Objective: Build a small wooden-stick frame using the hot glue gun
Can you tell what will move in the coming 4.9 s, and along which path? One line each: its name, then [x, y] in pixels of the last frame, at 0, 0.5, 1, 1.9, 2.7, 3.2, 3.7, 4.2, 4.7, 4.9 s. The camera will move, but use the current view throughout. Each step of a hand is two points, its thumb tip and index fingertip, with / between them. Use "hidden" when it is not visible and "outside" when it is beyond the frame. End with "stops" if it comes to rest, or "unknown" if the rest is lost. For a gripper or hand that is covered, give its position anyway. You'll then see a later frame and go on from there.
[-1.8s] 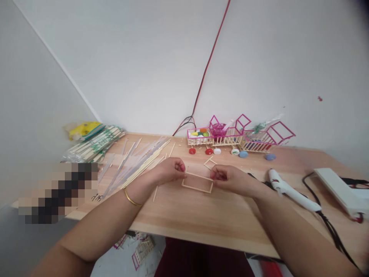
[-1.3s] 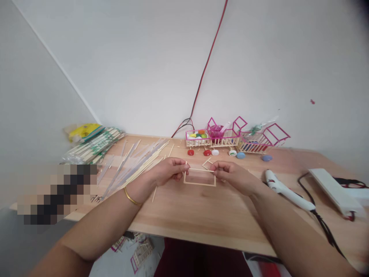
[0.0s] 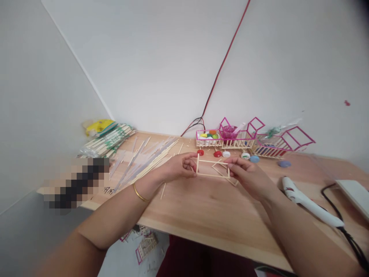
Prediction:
rectangular wooden-stick frame: [213, 168] [210, 170] [209, 167] [213, 173] [216, 173] [216, 170] [222, 164] [214, 173] [213, 177] [213, 177]
left hand: [197, 177]/[200, 157] [195, 176]/[203, 160] [194, 173]/[202, 158] [201, 179]/[207, 164] [209, 180]/[206, 174] [207, 170]/[207, 173] [208, 175]/[205, 180] [208, 172]/[205, 172] [209, 173]/[206, 174] [208, 173]/[206, 175]
right hand: [227, 164]/[225, 164] [225, 166]/[222, 165] [222, 178]/[220, 155] [212, 181]/[210, 162] [210, 180]/[209, 166] [212, 176]/[214, 177] [218, 171]/[219, 171] [209, 181]/[208, 167] [209, 182]/[206, 172] [209, 183]/[205, 172]

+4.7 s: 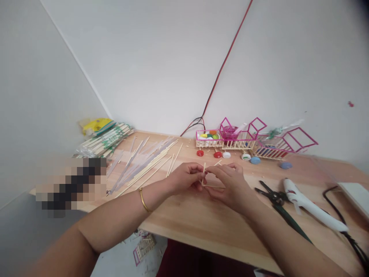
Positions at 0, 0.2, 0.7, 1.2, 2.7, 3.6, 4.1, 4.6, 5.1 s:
rectangular wooden-stick frame: [214, 179] [214, 179] [214, 176] [213, 167] [215, 168] [214, 169] [213, 169] [215, 166] [215, 162]
left hand: [209, 175]/[206, 176] [209, 175]/[206, 177] [208, 172]/[204, 173] [203, 166]/[199, 168] [209, 174]/[204, 170] [207, 177]/[205, 171] [207, 179]/[206, 172] [210, 173]/[205, 168] [201, 162]/[201, 157]
right hand: [209, 184]/[206, 174] [209, 185]/[206, 174] [210, 183]/[209, 168] [238, 164]/[237, 159] [209, 177]/[209, 178] [207, 177]/[209, 180] [205, 178]/[209, 180] [212, 174]/[210, 171] [230, 163]/[228, 160]

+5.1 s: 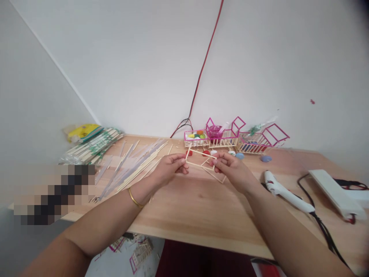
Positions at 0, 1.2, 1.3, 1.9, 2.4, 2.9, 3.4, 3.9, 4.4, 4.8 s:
rectangular wooden-stick frame: [201, 160] [213, 170] [213, 170] [200, 170] [199, 168] [198, 167] [198, 168] stops
rectangular wooden-stick frame: [213, 170] [213, 170] [213, 170] [201, 173] [199, 171] stops
left hand: [187, 161]/[188, 157] [190, 169]/[192, 167] [190, 169]/[192, 167] [191, 171]/[189, 171] [189, 170]/[189, 169] [187, 169]/[187, 169] [186, 169]/[185, 171] [184, 168]/[181, 172] [188, 167]/[185, 170] [191, 167]/[190, 167]
right hand: [213, 160]/[212, 158] [215, 178]/[220, 169] [214, 179]/[219, 170] [204, 179]/[202, 167] [209, 172]/[205, 166] [208, 170]/[207, 169] [207, 171]/[206, 171] [207, 172]/[206, 170] [210, 169]/[208, 162] [209, 170]/[209, 165]

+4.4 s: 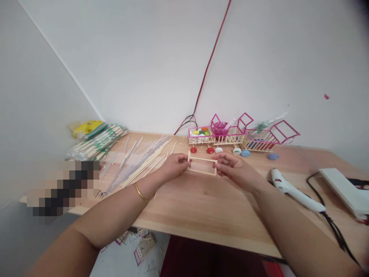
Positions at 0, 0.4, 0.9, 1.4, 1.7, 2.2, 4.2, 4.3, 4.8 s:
rectangular wooden-stick frame: [202, 165] [203, 168] [202, 168] [203, 166] [202, 164] [206, 158] [214, 156] [214, 156] [217, 151]
rectangular wooden-stick frame: [202, 168] [203, 170] [202, 170] [203, 167] [202, 165] [206, 160] [214, 156] [213, 156] [217, 152]
left hand: [193, 164]/[190, 167] [196, 164]/[195, 164] [195, 162]/[191, 166] [195, 162]/[191, 166] [194, 160]/[190, 163] [194, 163]/[192, 167] [130, 258]/[125, 261] [132, 262]/[131, 257] [231, 205]/[232, 192]
right hand: [216, 166]/[214, 160] [215, 167]/[215, 162] [217, 165]/[214, 162] [218, 163]/[213, 157] [214, 164]/[212, 157] [218, 158]/[218, 155] [224, 155]/[225, 152] [224, 156]/[224, 152] [229, 152]/[230, 150]

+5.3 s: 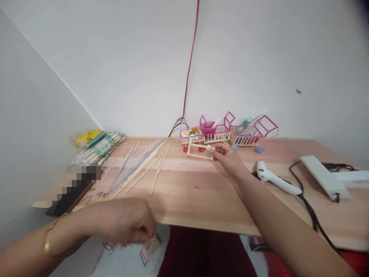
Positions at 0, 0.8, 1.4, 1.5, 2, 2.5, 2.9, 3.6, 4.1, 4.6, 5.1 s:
rectangular wooden-stick frame: [201, 152] [196, 160] [195, 162] [195, 162] [195, 161] [195, 164] [195, 163] [196, 162] [193, 160] [196, 163] [196, 165]
rectangular wooden-stick frame: [201, 152] [191, 161] [190, 164] stops
left hand: [145, 245]/[147, 251] [184, 160]/[184, 159] [184, 161]/[184, 163] [184, 161]/[183, 163] [183, 161]/[183, 163] [184, 162]/[185, 161] [184, 162]/[184, 164] [187, 161]/[185, 161] [186, 157]/[183, 160] [189, 161]/[188, 164] [192, 164]/[191, 167]
right hand: [210, 150]/[211, 148] [202, 160]/[205, 157] [202, 164]/[202, 162] [202, 164]/[202, 162] [202, 164]/[204, 164] [203, 165]/[205, 161] [203, 162]/[204, 161] [203, 159]/[204, 157] [201, 166]/[198, 150] [197, 170]/[195, 154] [192, 172]/[190, 162]

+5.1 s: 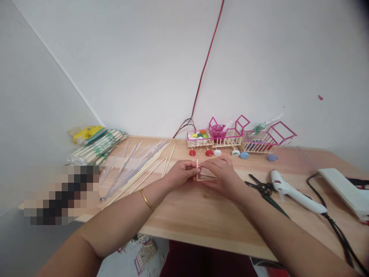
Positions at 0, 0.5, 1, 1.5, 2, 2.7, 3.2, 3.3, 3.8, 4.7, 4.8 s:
rectangular wooden-stick frame: [207, 172] [204, 163] [202, 162] [199, 170] [202, 171] [200, 172] [184, 154] [185, 154] [191, 160] [196, 171] [195, 173]
rectangular wooden-stick frame: [205, 172] [205, 172] [205, 172] [205, 172] [205, 172] [205, 172] [205, 172] [205, 172] [205, 171] [194, 177] [193, 177]
left hand: [203, 170]/[200, 174] [195, 161]/[193, 165] [200, 171]/[192, 144] [206, 178]/[205, 163] [206, 182]/[207, 166] [206, 182]/[205, 166] [192, 161]/[187, 147] [192, 161]/[187, 148] [197, 168]/[192, 153] [181, 156]/[179, 162] [182, 159]/[179, 165]
right hand: [202, 180]/[200, 168] [215, 167]/[215, 151] [215, 163]/[214, 159] [208, 169]/[206, 166] [210, 169]/[211, 172] [219, 166]/[219, 168] [202, 211]/[194, 213] [200, 229]/[188, 226] [209, 175]/[211, 166] [202, 179]/[205, 173] [200, 181]/[203, 175]

